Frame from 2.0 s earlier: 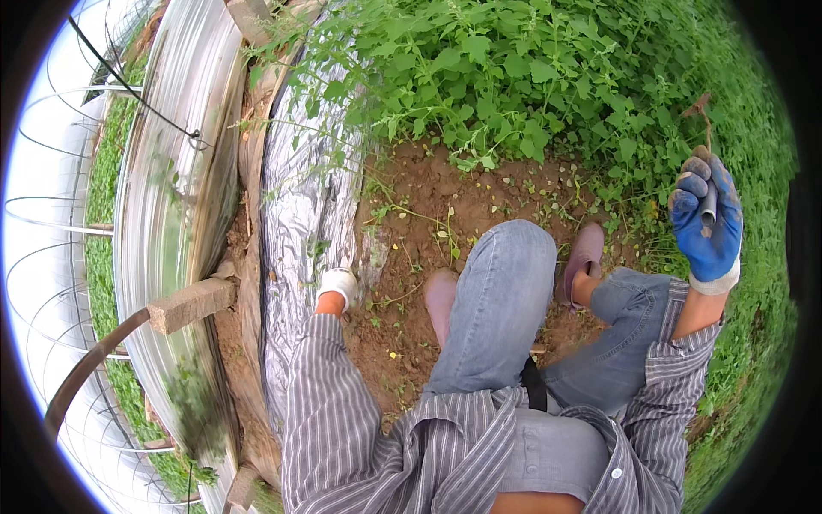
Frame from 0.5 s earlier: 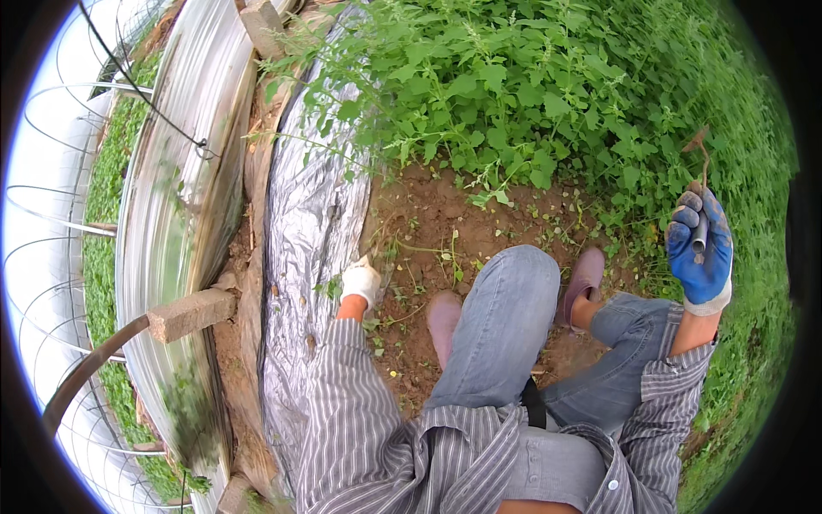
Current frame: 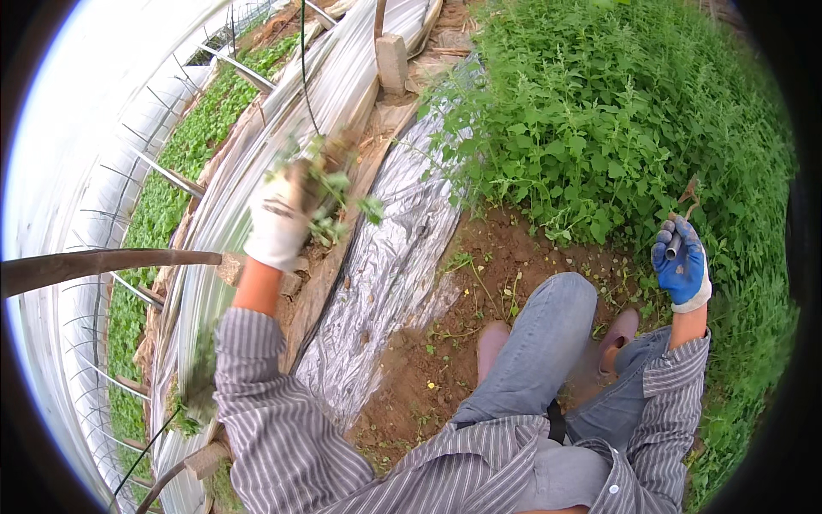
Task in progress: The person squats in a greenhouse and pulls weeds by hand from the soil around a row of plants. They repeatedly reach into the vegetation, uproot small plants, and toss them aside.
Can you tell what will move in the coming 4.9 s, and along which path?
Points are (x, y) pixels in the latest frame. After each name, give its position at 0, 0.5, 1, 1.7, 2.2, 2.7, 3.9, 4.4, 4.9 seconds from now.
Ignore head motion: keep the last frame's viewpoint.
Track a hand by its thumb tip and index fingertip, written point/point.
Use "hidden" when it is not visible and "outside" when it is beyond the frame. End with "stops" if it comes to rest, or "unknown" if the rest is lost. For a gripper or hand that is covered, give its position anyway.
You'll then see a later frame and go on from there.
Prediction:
small metal hand hoe: (682, 225) (715, 246) (735, 300) (740, 311) (741, 320) (742, 316) stops
bunch of weeds with soil clump: (327, 188) (310, 165) hidden hidden hidden hidden hidden hidden hidden
bunch of small leafy weeds: hidden hidden hidden hidden hidden hidden (409, 258) (442, 261) (455, 279)
left hand: (308, 184)/(307, 168) (323, 207)/(322, 203) (440, 259)/(447, 241) (458, 246)/(458, 239) (485, 244)/(479, 237) (475, 220)/(477, 212) (468, 260)/(460, 257) (461, 237)/(456, 233) (464, 256)/(464, 255)
right hand: (687, 224)/(680, 214) (717, 243)/(712, 233) (742, 300)/(738, 291) (745, 319)/(741, 314) (747, 335)/(744, 329) (745, 331)/(742, 316) stops

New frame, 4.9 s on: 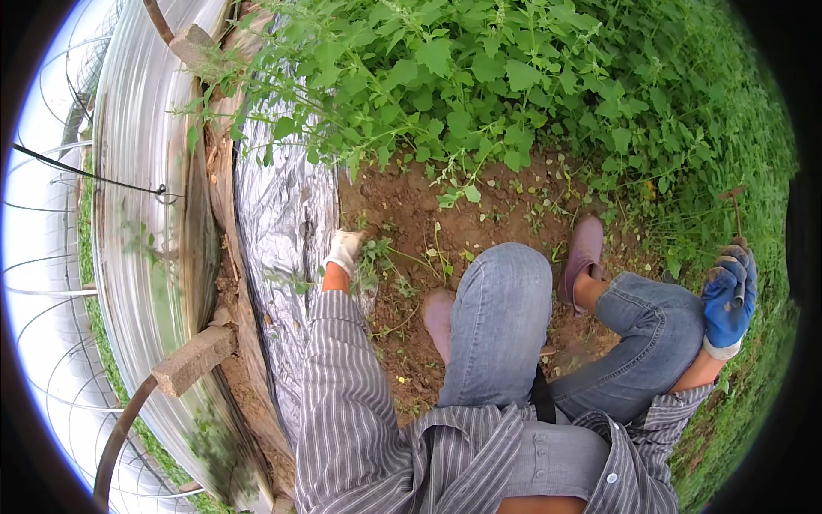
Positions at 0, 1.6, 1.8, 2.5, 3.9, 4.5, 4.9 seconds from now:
bunch of small leafy weeds: (365, 261) (386, 267) (342, 246) (391, 278) (383, 279) (391, 287) (395, 280)
left hand: (361, 231)/(361, 228) (385, 229)/(388, 205) (347, 214)/(340, 200) (380, 241)/(379, 245) (365, 242)/(361, 245) (366, 244)/(370, 251) (377, 241)/(380, 238)

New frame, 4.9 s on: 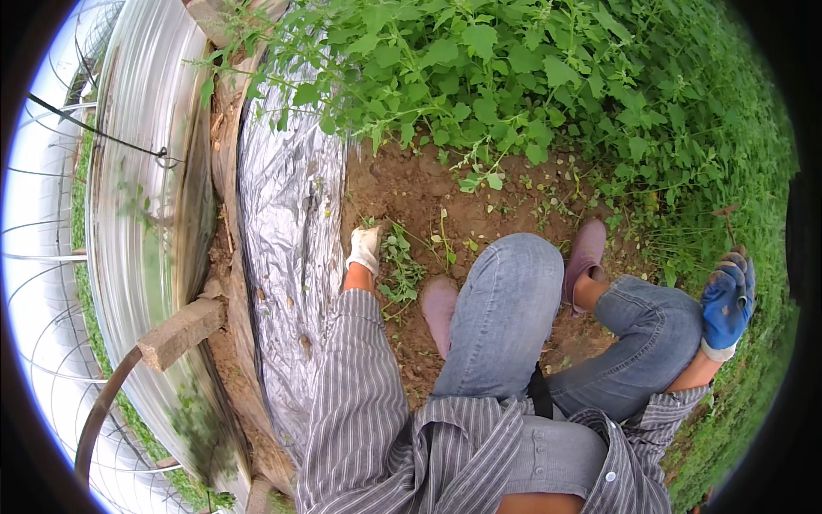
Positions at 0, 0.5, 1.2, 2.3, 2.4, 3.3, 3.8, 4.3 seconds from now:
small metal hand hoe: (736, 249) (728, 227) (709, 206) (734, 238) (732, 238) (731, 241) (729, 244) (730, 249)
bunch of small leafy weeds: (396, 265) (341, 296) hidden hidden hidden hidden hidden hidden
left hand: (381, 224)/(384, 221) (326, 278)/(329, 277) (216, 308)/(217, 301) (387, 281)/(383, 262) (389, 272)/(389, 250) (405, 285)/(410, 262) (395, 280)/(391, 262) (390, 260)/(385, 246)
right hand: (748, 262)/(743, 246) (741, 234)/(737, 229) (721, 199)/(714, 196) (740, 228)/(735, 229) (739, 229)/(734, 229) (739, 234)/(732, 232) (737, 238)/(731, 240) (738, 244)/(731, 238)

